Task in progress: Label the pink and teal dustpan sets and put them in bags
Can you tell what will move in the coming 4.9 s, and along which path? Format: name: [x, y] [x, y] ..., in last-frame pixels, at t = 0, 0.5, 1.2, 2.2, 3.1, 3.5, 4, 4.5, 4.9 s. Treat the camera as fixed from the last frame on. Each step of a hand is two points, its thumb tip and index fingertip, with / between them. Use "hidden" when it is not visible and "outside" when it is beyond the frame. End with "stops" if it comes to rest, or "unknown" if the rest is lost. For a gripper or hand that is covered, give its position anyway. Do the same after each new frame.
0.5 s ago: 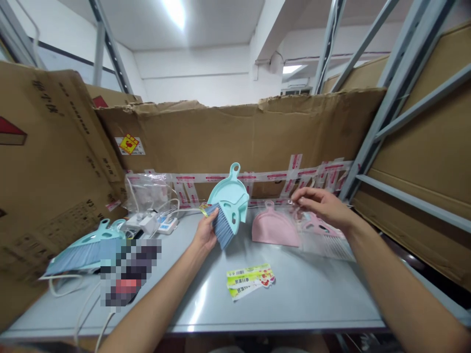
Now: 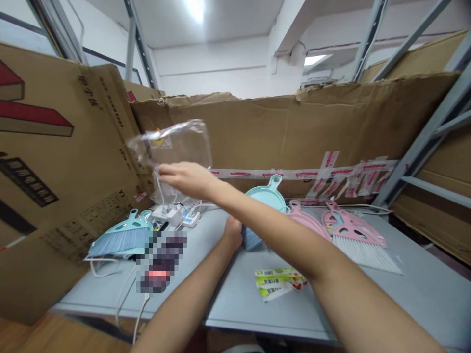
teal dustpan: [260, 194] [263, 201] [302, 215] [308, 231] [301, 233] [274, 224] [230, 227] [224, 226] [224, 226]
teal brush with blue bristles: [252, 227] [251, 235] [273, 240] [360, 239] [360, 257] [360, 257] [353, 251] [365, 251] [357, 243]
clear plastic bag: [174, 157] [165, 189] stops
green and yellow label card: hidden hidden [255, 212] [295, 277] hidden hidden hidden hidden hidden
pink dustpan: [309, 224] [309, 224] [309, 224] [309, 224] [297, 236] [293, 240] [249, 227] [247, 216] [247, 216]
right hand: [171, 182]/[167, 186] [192, 198]/[186, 195] [308, 204]/[308, 205] [345, 202]/[343, 202] [336, 223]/[336, 215] [340, 224]/[344, 221] [337, 221]/[342, 223] [341, 227]/[353, 227] [345, 224]/[338, 217]

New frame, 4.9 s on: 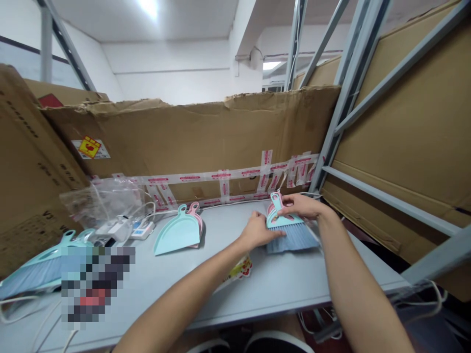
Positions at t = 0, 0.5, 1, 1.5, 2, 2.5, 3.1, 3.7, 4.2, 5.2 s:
teal brush with blue bristles: [287, 229] [247, 217] [252, 220] [248, 223] [240, 227] stops
pink dustpan: [278, 212] [281, 215] [288, 215] [239, 203] [225, 215] [224, 219] [226, 221] [220, 213] [228, 208] [239, 206]
pink brush with white bristles: hidden [282, 218] [289, 218] [237, 204] [223, 216] [221, 219] [224, 221] [219, 217] [226, 213] [235, 221]
clear plastic bag: hidden [283, 221] [290, 219] [236, 206] [224, 214] [225, 217] [228, 218] [227, 211] [233, 204] [246, 159]
green and yellow label card: hidden [281, 219] [290, 222] [234, 206] [215, 219] [213, 220] [217, 220] [211, 220] [216, 225] [218, 231]
left hand: [285, 235]/[268, 223] [241, 221]/[235, 217] [248, 214]/[240, 208] [238, 218]/[240, 208] [222, 215]/[220, 210] [223, 216]/[221, 210] [222, 213]/[224, 210] [213, 210]/[221, 207] [218, 215]/[224, 210] [225, 219]/[226, 215]
right hand: [276, 214]/[275, 209] [277, 194]/[278, 197] [289, 209]/[296, 210] [251, 190]/[255, 192] [249, 194]/[249, 193] [247, 198]/[253, 199] [253, 205]/[248, 208] [241, 211]/[242, 215] [250, 187]/[252, 191] [264, 143]/[262, 141]

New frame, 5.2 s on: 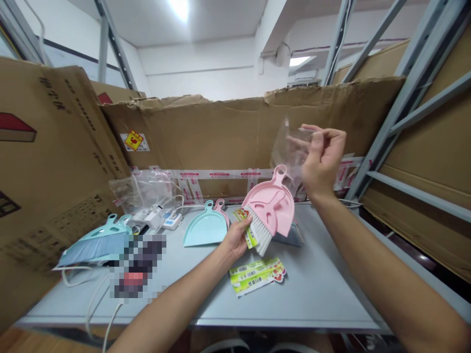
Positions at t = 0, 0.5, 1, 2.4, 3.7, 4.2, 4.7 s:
teal dustpan: [205, 227] [205, 227] [205, 227] [205, 227] [205, 227] [205, 227] [188, 252]
teal brush with blue bristles: [293, 235] [293, 235] [293, 235] [293, 235] hidden hidden [313, 228]
pink dustpan: [270, 205] [270, 205] [269, 206] [211, 217] [207, 220] stops
pink brush with white bristles: [264, 221] [261, 222] [258, 224] [212, 240] [280, 226] [280, 237] [337, 240]
clear plastic bag: [291, 155] [138, 165] [146, 190] stops
green and yellow label card: [247, 228] [249, 235] [252, 242] [189, 250] [257, 264] stops
right hand: [316, 139]/[313, 136] [147, 191]/[141, 195] [184, 207]/[172, 209] [226, 211]/[222, 206] [272, 198]/[271, 198] [258, 227]/[259, 220] [307, 226]/[300, 220]

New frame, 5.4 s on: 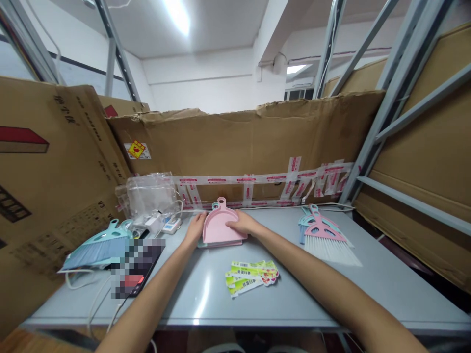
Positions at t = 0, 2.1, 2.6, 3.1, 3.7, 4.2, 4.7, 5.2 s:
teal dustpan: [205, 235] [271, 225] stops
pink dustpan: [222, 226] [280, 231] [280, 231] [280, 231] [280, 231] [280, 231] [275, 234] [263, 236]
pile of green and yellow label cards: [252, 277] [252, 277] [252, 277] [252, 277] [190, 272] [177, 270] [187, 266] [187, 266]
right hand: [226, 227]/[228, 218] [289, 207]/[290, 201] [291, 207]/[293, 202] [290, 207]/[292, 202] [289, 209]/[290, 204] [284, 217]/[285, 206] [281, 217]/[280, 219] [302, 201]/[302, 202]

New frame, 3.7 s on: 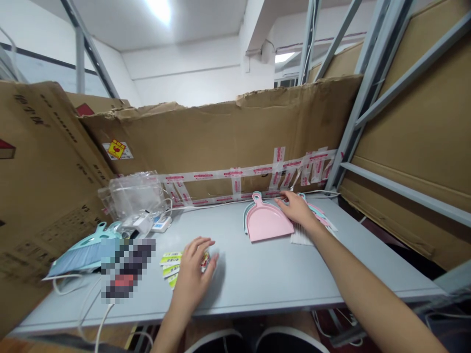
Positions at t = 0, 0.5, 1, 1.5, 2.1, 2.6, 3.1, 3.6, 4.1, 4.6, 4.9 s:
pink dustpan: [268, 222] [268, 222] [264, 225] [253, 227] [230, 224] [256, 238] [246, 242] [250, 244] [246, 224] stops
pink brush with white bristles: [309, 227] [309, 227] [309, 227] [303, 227] [311, 231] [315, 249] [265, 248] [260, 246] [245, 228] [241, 228] [239, 229]
pile of green and yellow label cards: [177, 268] [159, 267] [165, 262] stops
left hand: [216, 255]/[214, 246] [206, 241]/[210, 237] [247, 215]/[248, 211] [237, 219]/[242, 218] [222, 212]/[222, 215] [244, 227]/[248, 216] [247, 218]/[253, 222] [258, 231]/[256, 233] [244, 216]/[245, 212] [243, 213]/[244, 216] [241, 212]/[242, 217]
right hand: [277, 199]/[278, 194] [272, 207]/[273, 197] [268, 208]/[268, 209] [288, 190]/[289, 192] [300, 195]/[301, 197] [286, 198]/[289, 206] [260, 212]/[260, 210] [254, 211]/[254, 210] [252, 217]/[251, 208] [246, 221]/[245, 217] [246, 221]/[245, 217]

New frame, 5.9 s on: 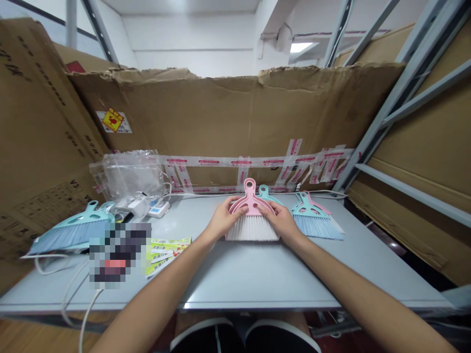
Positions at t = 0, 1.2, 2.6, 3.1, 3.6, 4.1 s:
pink dustpan: [251, 214] [242, 203] [242, 203] [245, 204] [243, 202] [237, 200]
pink brush with white bristles: [251, 217] [243, 207] [243, 207] [246, 208] [245, 206] [238, 204]
left hand: [249, 207]/[244, 199] [237, 198]/[230, 191] [239, 200]/[232, 192] [250, 208]/[239, 195] [248, 208]/[237, 193] [240, 202]/[228, 192]
right hand: [257, 206]/[255, 205] [241, 238]/[241, 219] [254, 215]/[252, 218] [257, 212]/[254, 214] [263, 209]/[259, 208] [249, 222]/[243, 206]

